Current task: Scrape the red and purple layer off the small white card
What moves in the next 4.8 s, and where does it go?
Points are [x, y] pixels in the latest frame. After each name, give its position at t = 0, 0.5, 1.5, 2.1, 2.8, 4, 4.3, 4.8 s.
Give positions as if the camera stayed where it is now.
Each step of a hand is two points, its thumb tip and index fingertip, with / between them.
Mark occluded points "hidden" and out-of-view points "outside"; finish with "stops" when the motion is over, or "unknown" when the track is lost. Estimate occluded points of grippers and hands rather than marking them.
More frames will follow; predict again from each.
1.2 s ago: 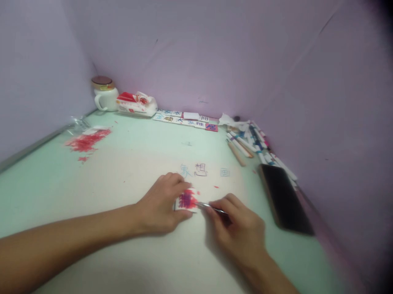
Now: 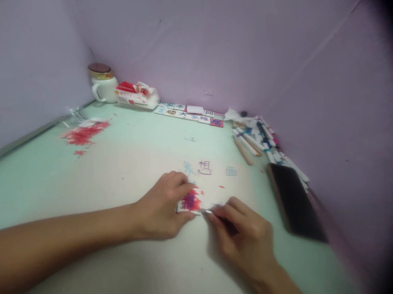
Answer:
metal craft knife: [214, 213] [216, 203] [216, 206] [216, 211] [219, 198] [218, 199] [214, 213] [217, 210]
right hand: [214, 212]/[211, 217] [217, 202]/[216, 207] [215, 202]/[215, 208] [216, 209]/[213, 215] [220, 200]/[219, 205] [222, 198]/[220, 204] [215, 212]/[213, 218] [216, 208]/[214, 212]

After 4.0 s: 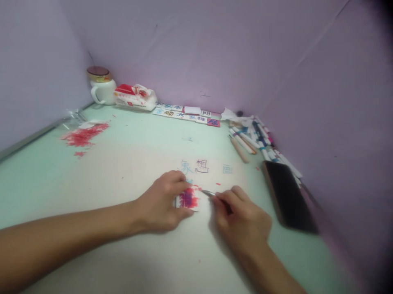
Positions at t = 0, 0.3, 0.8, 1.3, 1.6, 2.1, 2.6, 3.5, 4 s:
small white card with red and purple coloring: [187, 198] [188, 198] [188, 200] [188, 200] [188, 200] [188, 180] [184, 189] [170, 200] [171, 201]
metal craft knife: [216, 196] [212, 208] [215, 206] [216, 197] [215, 202] [221, 189] [220, 189] [193, 199] [194, 201]
left hand: [192, 207]/[193, 199] [191, 208]/[193, 197] [193, 210]/[196, 196] [192, 211]/[196, 197] [193, 211]/[196, 198] [193, 186]/[189, 183] [189, 194]/[179, 187] [170, 210]/[173, 196] [170, 210]/[176, 197]
right hand: [219, 195]/[218, 200] [212, 208]/[211, 214] [213, 204]/[212, 208] [216, 196]/[216, 200] [211, 199]/[212, 205] [222, 189]/[220, 193] [221, 189]/[220, 193] [195, 200]/[193, 201] [195, 201]/[193, 205]

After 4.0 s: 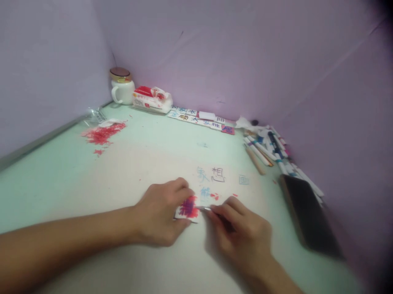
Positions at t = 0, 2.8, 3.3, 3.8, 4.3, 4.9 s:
metal craft knife: [211, 211] [224, 208] [224, 208] [224, 208] [225, 199] [214, 216]
left hand: [187, 218]/[192, 204] [196, 230]/[188, 209] [195, 229]/[188, 208] [191, 221]/[192, 203] [191, 221]/[195, 202] [195, 227]/[198, 207]

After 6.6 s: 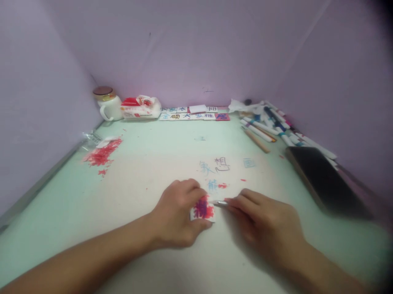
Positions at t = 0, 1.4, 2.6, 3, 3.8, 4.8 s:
metal craft knife: [227, 205] [234, 188] [225, 198] [227, 200] [224, 203] [224, 201]
left hand: [212, 220]/[209, 203] [204, 215]/[207, 183] [209, 220]/[206, 199] [208, 222]/[208, 200] [212, 226]/[206, 203] [211, 225]/[204, 201]
right hand: [236, 202]/[229, 207] [242, 190]/[237, 191] [234, 198]/[231, 208] [238, 202]/[232, 207] [240, 208]/[230, 214] [247, 214]/[232, 215]

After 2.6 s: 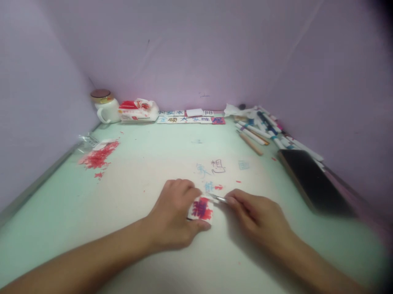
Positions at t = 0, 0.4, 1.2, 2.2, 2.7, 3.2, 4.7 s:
metal craft knife: [222, 199] [223, 201] [221, 204] [220, 203] [229, 201] [224, 199] [223, 201]
right hand: [230, 199]/[227, 209] [234, 203]/[228, 208] [236, 209]/[227, 215] [243, 215]/[229, 216] [238, 199]/[236, 209] [230, 197]/[223, 202] [223, 198]/[220, 204]

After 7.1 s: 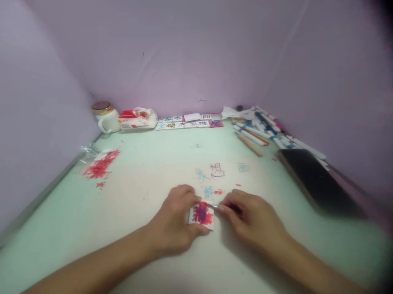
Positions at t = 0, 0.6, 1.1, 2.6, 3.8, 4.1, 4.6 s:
small white card with red and purple coloring: [201, 214] [202, 211] [211, 210] [209, 224] [207, 229] [211, 225] [211, 221]
metal craft knife: [221, 208] [221, 208] [240, 204] [228, 236] [233, 210] [235, 202] [240, 222]
left hand: [205, 230]/[202, 208] [205, 219]/[198, 198] [205, 221]/[204, 223] [197, 225]/[199, 228] [196, 221]/[195, 223] [190, 208]/[184, 212] [203, 219]/[202, 224]
right hand: [223, 205]/[222, 214] [210, 212]/[210, 215] [220, 208]/[226, 218] [224, 231]/[214, 232] [213, 225]/[219, 229] [215, 219]/[224, 223] [219, 222]/[230, 233]

